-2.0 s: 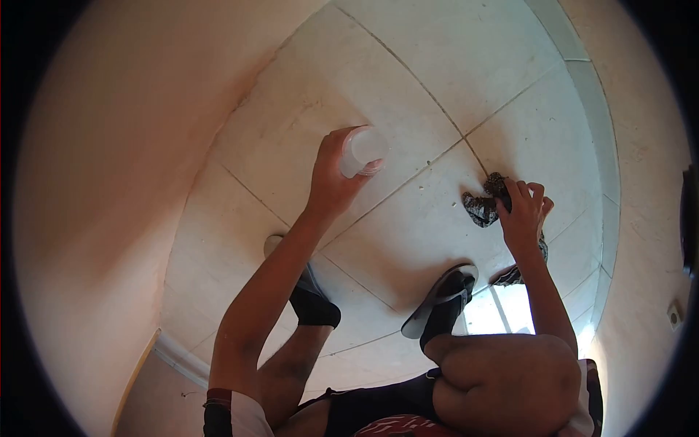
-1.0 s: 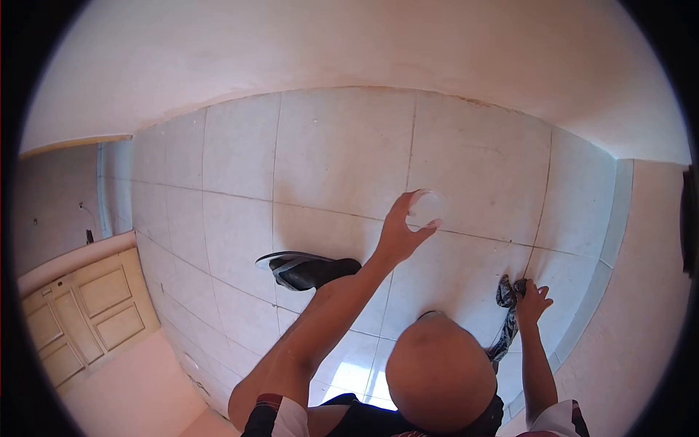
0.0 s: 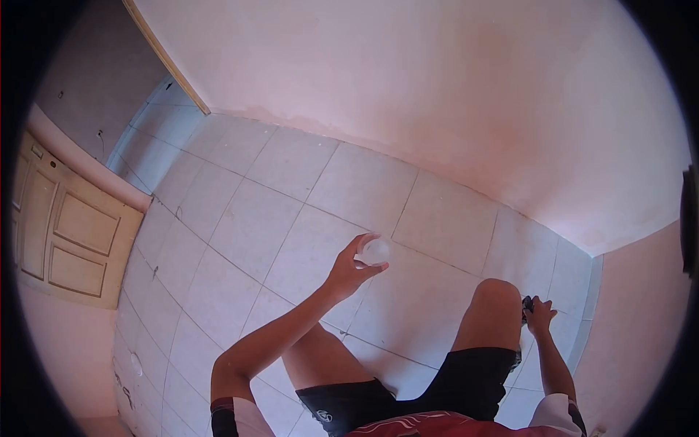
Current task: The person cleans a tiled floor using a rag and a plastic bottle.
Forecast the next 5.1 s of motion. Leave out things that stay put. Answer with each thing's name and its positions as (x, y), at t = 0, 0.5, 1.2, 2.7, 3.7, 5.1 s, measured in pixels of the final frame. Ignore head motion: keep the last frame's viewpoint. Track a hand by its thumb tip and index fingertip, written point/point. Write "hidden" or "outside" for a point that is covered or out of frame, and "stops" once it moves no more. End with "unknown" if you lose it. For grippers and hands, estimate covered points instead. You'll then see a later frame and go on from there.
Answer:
clear plastic cup: (372, 251) (340, 200) (363, 225) (355, 222) hidden (397, 212)
dark patterned rag: (528, 310) (477, 305) (467, 293) (481, 301) stops
left hand: (387, 267)/(379, 238) (350, 215)/(342, 196) (368, 238)/(364, 221) (248, 228)/(243, 226) (273, 236)/(270, 229) (285, 241)/(283, 231)
right hand: (525, 314)/(532, 305) (479, 303)/(485, 294) (453, 283)/(464, 272) (345, 210)/(363, 222) (365, 233)/(365, 233) (444, 179)/(446, 183)

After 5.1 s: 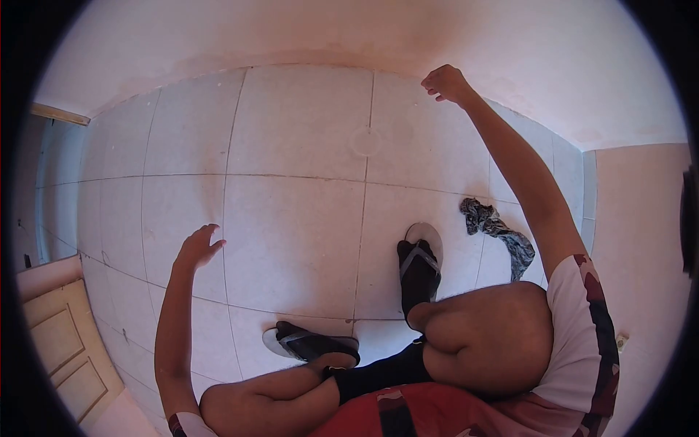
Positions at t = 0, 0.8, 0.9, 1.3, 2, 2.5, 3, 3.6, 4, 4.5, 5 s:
dark patterned rag: (499, 229) (499, 229) (499, 229) (498, 233) (460, 166) (455, 155) (448, 153) (449, 155) (450, 152) (449, 151) (451, 168)
left hand: (223, 243)/(215, 228) (224, 246)/(217, 233) (225, 245)/(217, 230) (224, 241)/(213, 204) (224, 212)/(200, 207) stops
right hand: (422, 81)/(424, 86) (422, 89)/(420, 88) (438, 119)/(439, 118) (470, 218)/(473, 200) (428, 109)/(429, 100) (425, 98)/(430, 93) (413, 108)/(416, 104) (408, 114)/(412, 111) (415, 106)/(420, 105) (416, 110)/(421, 108) (410, 127)/(412, 124)

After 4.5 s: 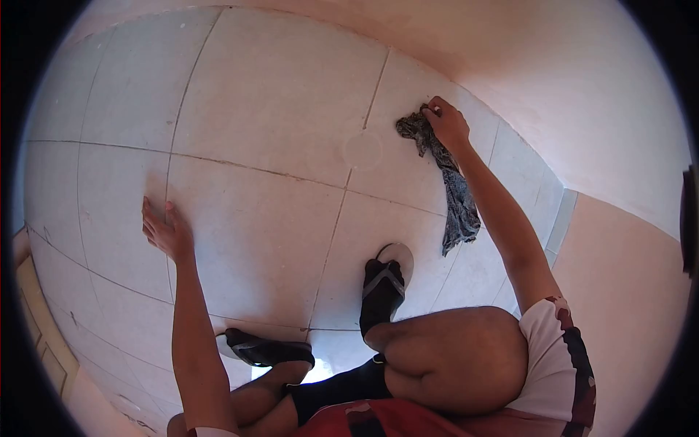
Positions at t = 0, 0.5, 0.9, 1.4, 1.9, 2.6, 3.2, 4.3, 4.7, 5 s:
dark patterned rag: (448, 169) (447, 193) (441, 191) (438, 154) (438, 154) (436, 151) (437, 151) (434, 164) (402, 138) (407, 141)
right hand: (425, 111)/(430, 109) (413, 130)/(416, 127) (405, 143)/(409, 137) (405, 83)/(411, 81) (408, 83)/(413, 82) (410, 77)/(417, 77) (415, 77)/(421, 77) (381, 96)/(385, 91) (355, 73)/(357, 68) (364, 74)/(365, 71)

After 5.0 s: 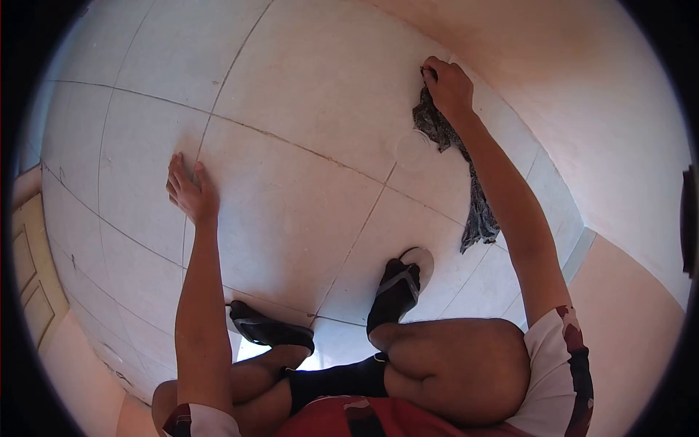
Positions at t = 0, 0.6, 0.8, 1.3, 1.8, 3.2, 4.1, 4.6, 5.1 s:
clear plastic cup: (412, 149) (412, 149) (412, 149) (412, 149) (409, 149) (409, 167) (419, 174) stops
dark patterned rag: (457, 150) (469, 169) (474, 216) stops
right hand: (424, 75)/(425, 73) (440, 107)/(439, 105) (468, 202)/(466, 201) (419, 165)/(400, 145) (406, 170)/(400, 154) (406, 180)/(404, 177) (416, 183)/(413, 187) (375, 48)/(363, 49) (415, 97)/(406, 73)

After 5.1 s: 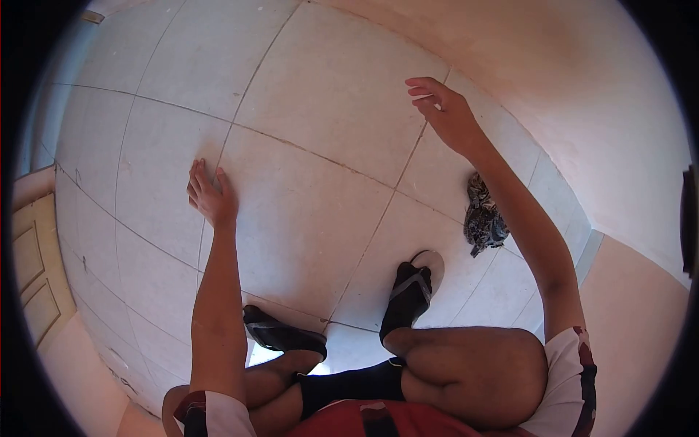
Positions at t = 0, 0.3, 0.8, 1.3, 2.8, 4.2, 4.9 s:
dark patterned rag: (484, 216) (483, 217) (471, 189) (468, 129) (383, 110) (279, 103) (284, 98)
right hand: (419, 104)/(410, 84) (468, 206)/(485, 171) (468, 176)/(468, 157) (474, 103)/(475, 98) (344, 118)/(340, 107) (260, 119)/(251, 106) (259, 121)/(247, 107)

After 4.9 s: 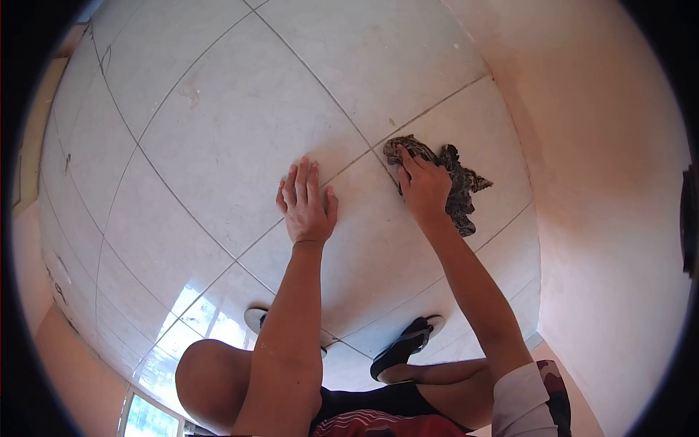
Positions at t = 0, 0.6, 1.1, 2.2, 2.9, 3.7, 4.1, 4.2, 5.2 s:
dark patterned rag: (444, 178) (444, 177) (440, 177) (435, 177) (440, 176) (478, 206) stops
left hand: (326, 190)/(314, 164) (327, 190)/(315, 164) (326, 190)/(314, 163) (327, 190)/(315, 164) (327, 190)/(316, 165) (329, 190)/(317, 168) (328, 190)/(318, 166) (318, 189)/(312, 164) (247, 211)/(222, 198)
right hand: (399, 169)/(398, 148) (399, 167)/(399, 148) (399, 170)/(401, 152) (396, 180)/(398, 160) (397, 162)/(400, 146) (531, 321)/(537, 306) (475, 310)/(503, 281) (471, 303)/(495, 271) (477, 307)/(480, 282)

